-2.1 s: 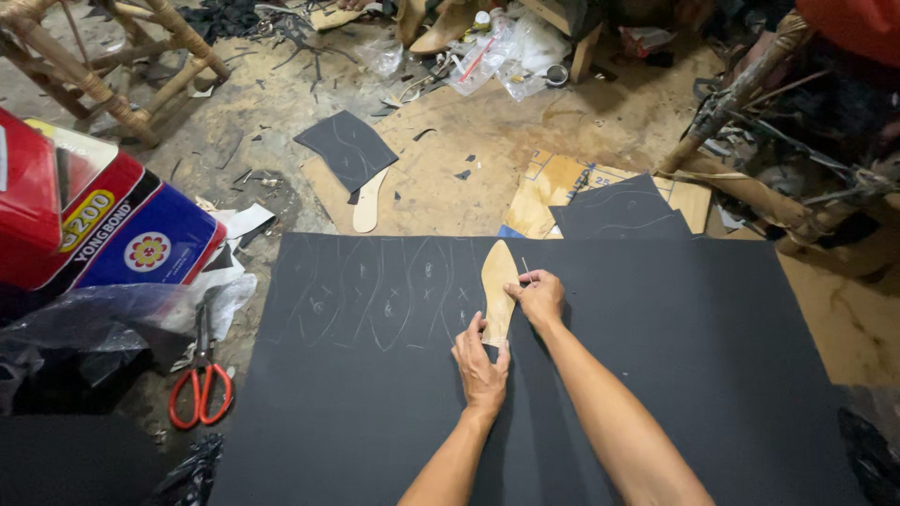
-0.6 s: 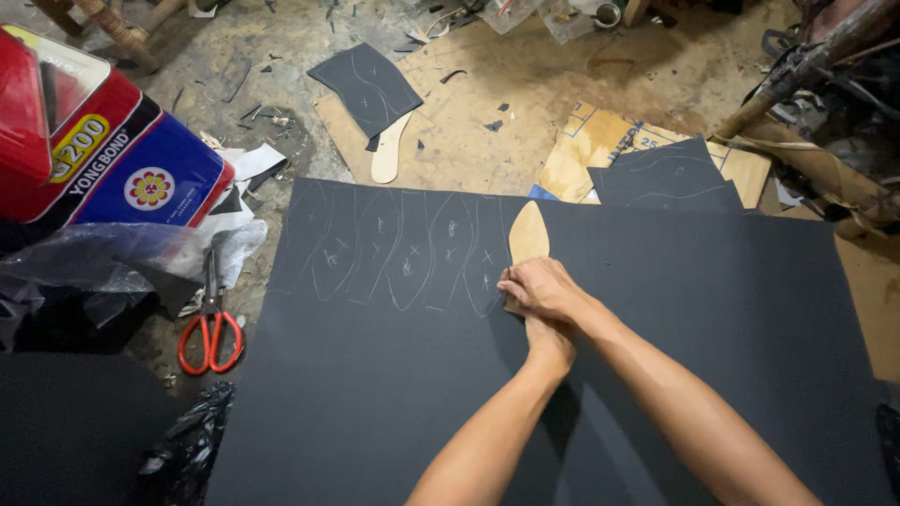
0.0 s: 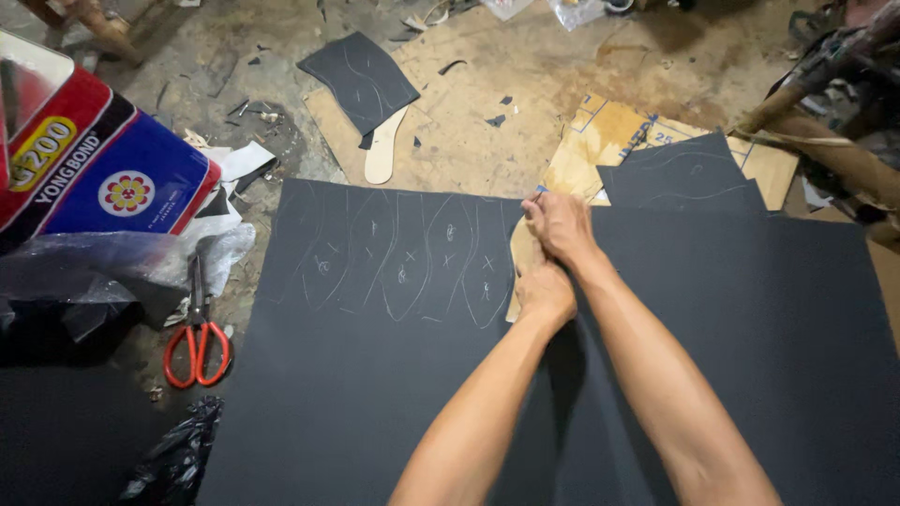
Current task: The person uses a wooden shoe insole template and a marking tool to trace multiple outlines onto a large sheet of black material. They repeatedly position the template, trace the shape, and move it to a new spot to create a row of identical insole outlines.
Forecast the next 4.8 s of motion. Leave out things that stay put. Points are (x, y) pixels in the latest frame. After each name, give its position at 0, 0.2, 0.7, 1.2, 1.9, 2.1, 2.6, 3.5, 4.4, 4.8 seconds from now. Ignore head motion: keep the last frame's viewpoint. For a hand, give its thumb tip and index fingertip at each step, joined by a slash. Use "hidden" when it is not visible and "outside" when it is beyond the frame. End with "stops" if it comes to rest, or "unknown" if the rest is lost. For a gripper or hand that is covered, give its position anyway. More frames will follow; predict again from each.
wooden insole template with pointed toe: (525, 256) (525, 255) (528, 245) (530, 267) (531, 256) (532, 255) (530, 256) (551, 340) (563, 274) (566, 271)
thin silver marking pen: hidden hidden hidden hidden hidden hidden (583, 269) (570, 285) (590, 239) (599, 238)
left hand: (562, 288)/(550, 256) (560, 282)/(540, 245) (557, 275)/(535, 236) (539, 256)/(551, 229) (548, 254)/(543, 238) (546, 256)/(541, 236) (553, 259)/(541, 243) (521, 313)/(534, 297) (574, 327)/(557, 301) (575, 327)/(556, 300)
right hand: (521, 203)/(527, 211) (530, 191)/(534, 204) (545, 193)/(547, 199) (548, 277)/(551, 280) (541, 318)/(533, 319) (542, 312)/(536, 315) (564, 266)/(550, 277) (551, 300)/(551, 307) (570, 246)/(578, 241) (573, 245)/(581, 241)

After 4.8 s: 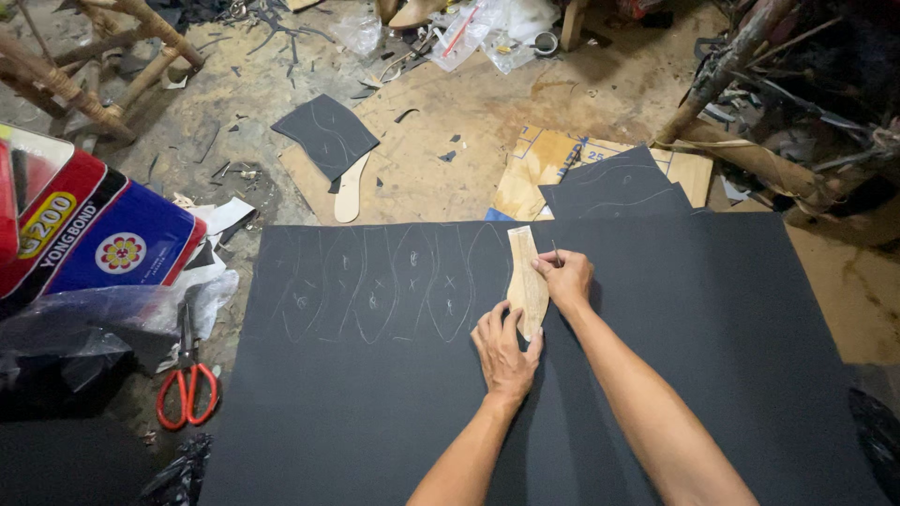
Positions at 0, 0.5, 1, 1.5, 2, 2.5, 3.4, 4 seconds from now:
thin silver marking pen: (555, 250) (556, 248) (557, 247) (550, 246) (508, 303) hidden hidden hidden
left hand: (539, 334)/(519, 310) (537, 330)/(518, 308) (539, 331)/(523, 309) (535, 332)/(532, 314) (569, 347)/(566, 312) (561, 311)/(553, 282) (555, 289)/(542, 278) (544, 270)/(531, 246)
right hand: (533, 259)/(540, 255) (533, 258)/(540, 256) (533, 258)/(540, 256) (529, 258)/(540, 256) (508, 293)/(514, 301) (502, 262)/(510, 264) (535, 209)/(535, 214) (550, 287)/(553, 289)

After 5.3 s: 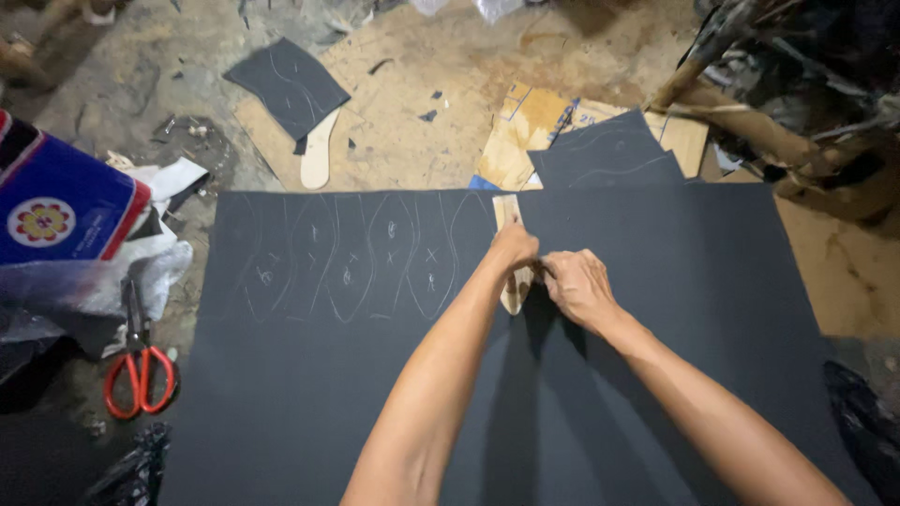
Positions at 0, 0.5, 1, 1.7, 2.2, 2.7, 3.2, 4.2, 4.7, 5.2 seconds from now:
wooden insole template with pointed toe: (513, 260) (507, 245) (596, 225) (633, 298) (511, 256) (504, 254) (505, 256) (507, 244) (509, 241) (506, 251)
thin silver marking pen: hidden (517, 245) (576, 252) (674, 263) (549, 228) (542, 230) (540, 232) hidden hidden hidden
large black sheet: (503, 327) (503, 327) (512, 337) (467, 368) (480, 354) stops
left hand: (531, 241)/(516, 216) (264, 405)/(233, 372) (208, 438)/(177, 445) (140, 444)/(90, 444) (514, 322)/(491, 292) (510, 320)/(499, 303) (508, 323)/(498, 305) (548, 332)/(541, 297) (548, 327)/(542, 291) (539, 273)/(525, 255)
right hand: (546, 270)/(537, 266) (497, 270)/(534, 235) (619, 223)/(611, 243) (652, 278)/(657, 275) (519, 238)/(525, 235) (517, 240)/(525, 242) (515, 248)/(526, 247) (492, 277)/(495, 279) (485, 282)/(491, 279) (503, 193)/(508, 196)

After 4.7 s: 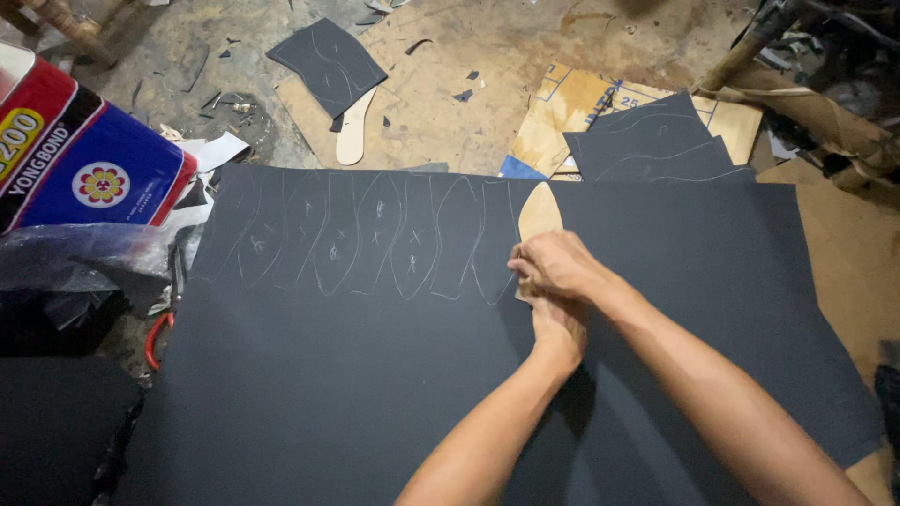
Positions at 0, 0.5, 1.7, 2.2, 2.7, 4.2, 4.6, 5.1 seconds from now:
wooden insole template with pointed toe: (539, 228) (536, 238) (541, 235) (538, 224) (585, 298) (576, 250) stops
thin silver marking pen: hidden hidden hidden hidden (625, 256) (605, 205) stops
left hand: (575, 317)/(570, 280) (568, 262)/(555, 243) (556, 232)/(554, 219) (552, 245)/(535, 231) (570, 274)/(581, 265) (583, 310)/(572, 283) stops
right hand: (513, 266)/(519, 264) (535, 176)/(541, 180) (539, 292)/(533, 296) (570, 278)/(577, 288) (601, 253)/(588, 264) (582, 214)/(591, 218) stops

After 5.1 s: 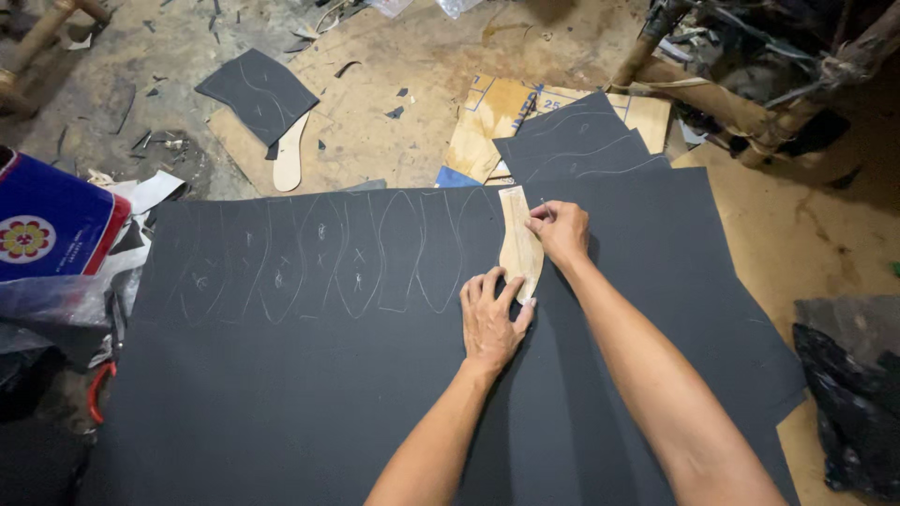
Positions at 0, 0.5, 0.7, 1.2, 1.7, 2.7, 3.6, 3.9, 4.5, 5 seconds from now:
wooden insole template with pointed toe: (520, 246) (521, 232) (519, 228) (516, 240) (522, 232) (523, 244) (521, 248) (518, 246) (514, 241) (517, 239)
thin silver marking pen: (544, 205) (507, 276) (504, 273) hidden hidden hidden hidden hidden (559, 269) (558, 285)
left hand: (530, 305)/(519, 279) (563, 309)/(560, 276) (561, 302)/(560, 264) (553, 275)/(545, 250) (547, 267)/(530, 238) (539, 238)/(533, 226) (529, 242)/(517, 219) (534, 238)/(524, 229) (533, 257)/(521, 227) (503, 257)/(503, 247)
right hand: (526, 218)/(533, 213) (505, 259)/(507, 265) (496, 257)/(503, 261) (500, 188)/(505, 194) (519, 172)/(522, 178) (544, 241)/(546, 248) (538, 293)/(531, 292) (545, 260)/(541, 258) (563, 227)/(551, 251) (547, 245)/(529, 271)

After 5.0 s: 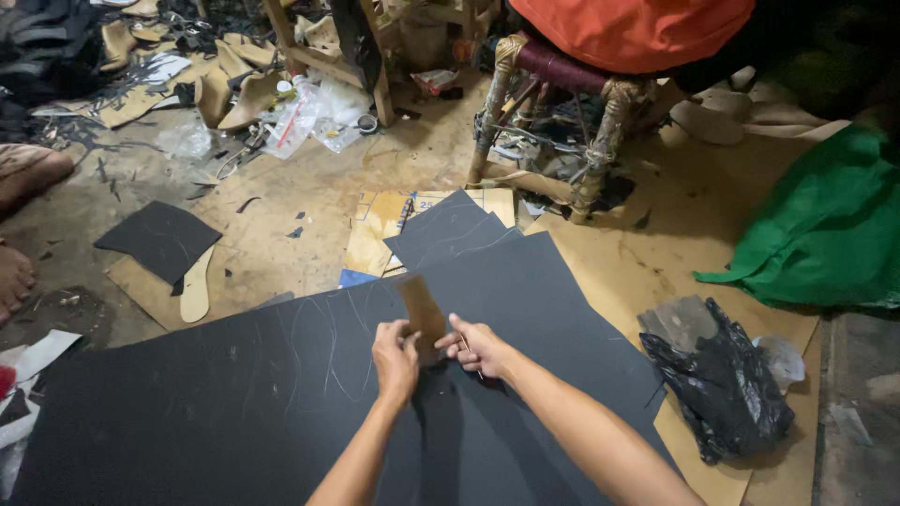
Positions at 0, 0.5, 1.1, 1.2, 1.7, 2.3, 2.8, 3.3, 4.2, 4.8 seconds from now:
wooden insole template with pointed toe: (423, 318) (467, 359) (477, 381) (473, 382) (507, 383) (494, 346) (460, 308) (456, 315) (458, 314) (458, 305)
thin silver marking pen: (468, 350) (482, 317) (476, 330) (465, 334) (512, 330) (508, 302) (484, 273) (482, 281) (477, 278) (453, 343)
left hand: (414, 337)/(412, 327) (442, 418)/(441, 389) (407, 464)/(417, 440) (395, 486)/(406, 459) (403, 487)/(411, 460) (432, 443)/(430, 417) (475, 357)/(431, 329) (478, 369)/(437, 328) (477, 369)/(463, 348) (506, 384)/(494, 355)
right hand: (450, 317)/(440, 344) (468, 325)/(471, 332) (470, 345)/(476, 347) (460, 345)/(465, 345) (503, 350)/(509, 346) (491, 315)/(498, 313) (462, 283)/(469, 280) (460, 292)/(468, 287) (460, 293)/(472, 290) (448, 330)/(456, 336)

